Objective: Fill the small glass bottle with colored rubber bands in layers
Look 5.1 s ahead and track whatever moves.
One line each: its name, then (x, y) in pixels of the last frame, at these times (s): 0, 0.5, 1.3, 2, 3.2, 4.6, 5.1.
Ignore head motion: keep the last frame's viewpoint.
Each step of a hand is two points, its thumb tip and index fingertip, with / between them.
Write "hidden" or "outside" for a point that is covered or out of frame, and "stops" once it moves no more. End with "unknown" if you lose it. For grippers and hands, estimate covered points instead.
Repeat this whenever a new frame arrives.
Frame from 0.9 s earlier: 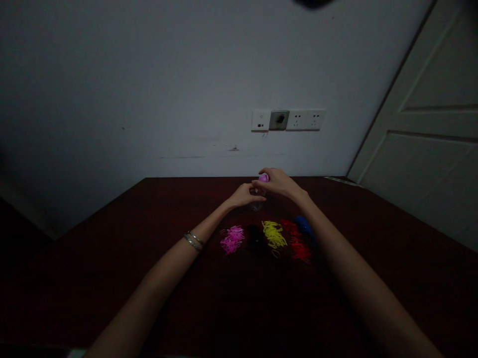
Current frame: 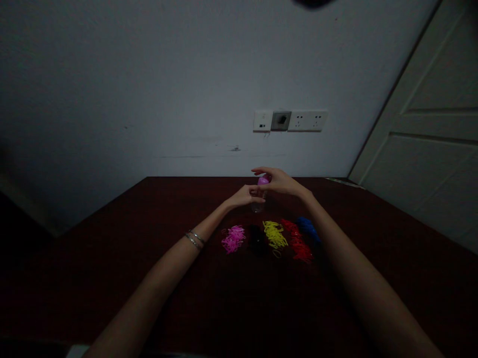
pink bottle cap: (263, 182) (263, 179) (261, 180) (261, 176) (270, 205) stops
left hand: (265, 202)/(266, 195) (263, 202)/(265, 192) (261, 202)/(264, 194) (262, 202)/(265, 194) (260, 206)/(262, 198) (260, 208)/(263, 196) (235, 207)/(236, 204)
right hand: (258, 187)/(251, 172) (260, 184)/(257, 177) (261, 184)/(254, 178) (261, 181)/(255, 174) (274, 209)/(264, 205) (281, 197)/(275, 189) (261, 201)/(253, 200)

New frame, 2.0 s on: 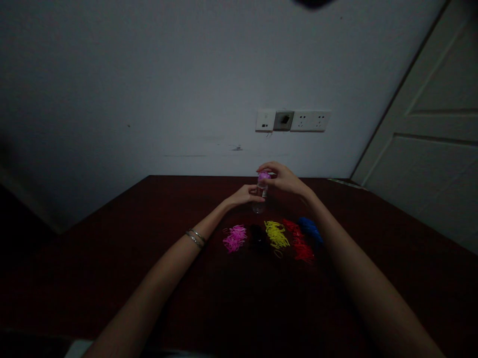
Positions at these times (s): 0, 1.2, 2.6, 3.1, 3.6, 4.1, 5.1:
small clear glass bottle: (260, 198) (258, 199) (258, 200) (258, 200) (258, 200) (257, 195) (243, 190)
pink bottle cap: (264, 176) (272, 205) stops
bunch of pink rubber bands: hidden hidden hidden hidden hidden (237, 229) (238, 209)
left hand: (264, 202)/(266, 194) (262, 206)/(263, 198) (261, 208)/(264, 196) (236, 207)/(238, 204) (228, 205)/(232, 202) (260, 206)/(261, 194) (244, 204)/(247, 197)
right hand: (263, 181)/(257, 173) (276, 209)/(265, 205) (283, 197)/(276, 189) (263, 201)/(255, 199) (243, 235)/(234, 228) (242, 232)/(231, 230) (244, 212)/(235, 211)

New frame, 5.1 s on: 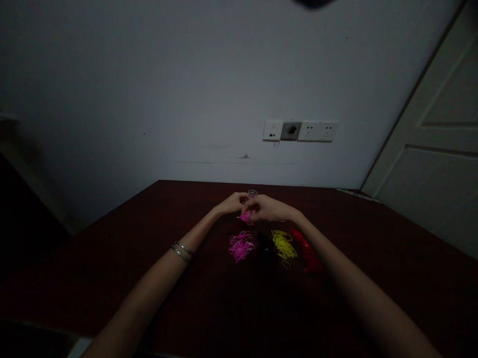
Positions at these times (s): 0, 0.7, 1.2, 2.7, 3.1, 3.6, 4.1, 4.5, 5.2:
bunch of pink rubber bands: (245, 217) (256, 189) (253, 191) (251, 197) (248, 217) stops
left hand: (251, 211)/(255, 204) (253, 211)/(254, 204) (253, 211)/(255, 204) (253, 210)/(254, 204) (253, 211)/(254, 204) (245, 212)/(252, 202) (240, 214)/(243, 212) (239, 214)/(240, 215) (245, 186)/(244, 186)
right hand: (252, 220)/(243, 219) (258, 192)/(254, 191) (257, 193)/(252, 192) (254, 190)/(250, 190) (253, 187)/(250, 187) (267, 200)/(261, 201) (258, 213)/(255, 212) (253, 212)/(250, 211) (264, 188)/(260, 190)

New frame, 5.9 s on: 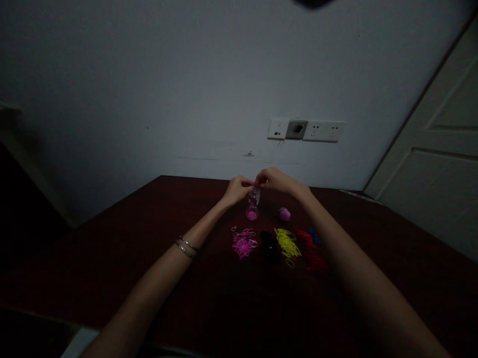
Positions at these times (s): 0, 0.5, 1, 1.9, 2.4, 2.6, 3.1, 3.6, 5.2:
bunch of pink rubber bands: hidden hidden (237, 244) (236, 209) (252, 184) (253, 185) hidden hidden hidden
bunch of pink rubber bands: hidden hidden hidden (247, 237) (246, 238) (246, 236) (256, 197) (254, 185) hidden
left hand: (252, 188)/(256, 186) (246, 200)/(248, 198) (240, 256)/(241, 243) (238, 211)/(237, 212) (251, 188)/(250, 189) (252, 188)/(252, 189) (250, 188)/(254, 189) (240, 183)/(240, 185) (237, 243)/(238, 227)
right hand: (262, 187)/(256, 188) (260, 227)/(253, 227) (246, 254)/(241, 242) (252, 239)/(246, 239) (249, 241)/(245, 241) (251, 238)/(245, 238) (260, 198)/(257, 199) (257, 187)/(254, 188) (255, 245)/(251, 234)

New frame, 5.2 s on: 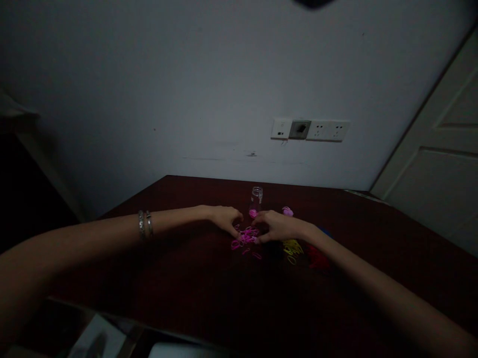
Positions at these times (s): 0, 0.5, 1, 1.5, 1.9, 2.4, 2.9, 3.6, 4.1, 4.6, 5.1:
bunch of pink rubber bands: hidden (241, 235) (240, 230) (253, 181) (260, 182) (257, 187) hidden hidden hidden hidden hidden
bunch of pink rubber bands: hidden hidden (249, 235) (248, 235) (248, 234) (248, 234) (252, 208) (258, 185) hidden hidden hidden
left hand: (240, 239)/(241, 225) (239, 240)/(244, 233) (237, 233)/(237, 231) (252, 183)/(249, 184) (259, 183)/(257, 184) (254, 186)/(256, 187) (245, 181)/(245, 185) (238, 191)/(239, 194) (229, 218)/(234, 214) (232, 224)/(232, 225) (233, 235)/(237, 236)

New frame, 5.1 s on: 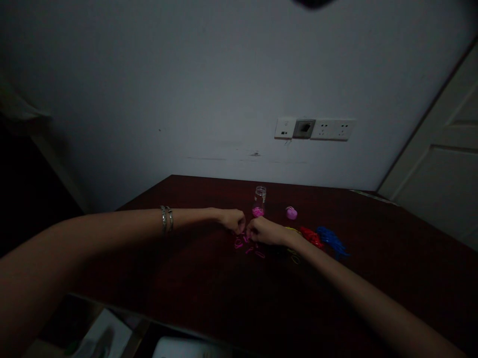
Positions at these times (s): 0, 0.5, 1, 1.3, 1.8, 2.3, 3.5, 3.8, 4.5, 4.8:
bunch of pink rubber bands: (249, 238) (264, 192) (262, 185) (260, 185) hidden hidden hidden hidden hidden hidden
bunch of pink rubber bands: hidden hidden hidden hidden hidden hidden (244, 216) (257, 180) (260, 187) hidden
bunch of pink rubber bands: hidden hidden hidden hidden hidden hidden (251, 244) (251, 245) (249, 238) (258, 198)
left hand: (236, 234)/(240, 235) (245, 194)/(247, 195) (257, 187)/(257, 188) (260, 188)/(256, 192) (256, 186)/(255, 189) (249, 221)/(247, 216) (239, 219)/(241, 219) (251, 184)/(253, 184) (257, 186)/(259, 187) (256, 180)/(257, 183)
right hand: (256, 236)/(250, 242) (266, 193)/(262, 194) (265, 186)/(260, 188) (265, 187)/(260, 187) (264, 186)/(262, 187) (260, 230)/(255, 224) (260, 245)/(252, 247) (260, 244)/(252, 247) (257, 237)/(249, 238) (260, 198)/(257, 196)

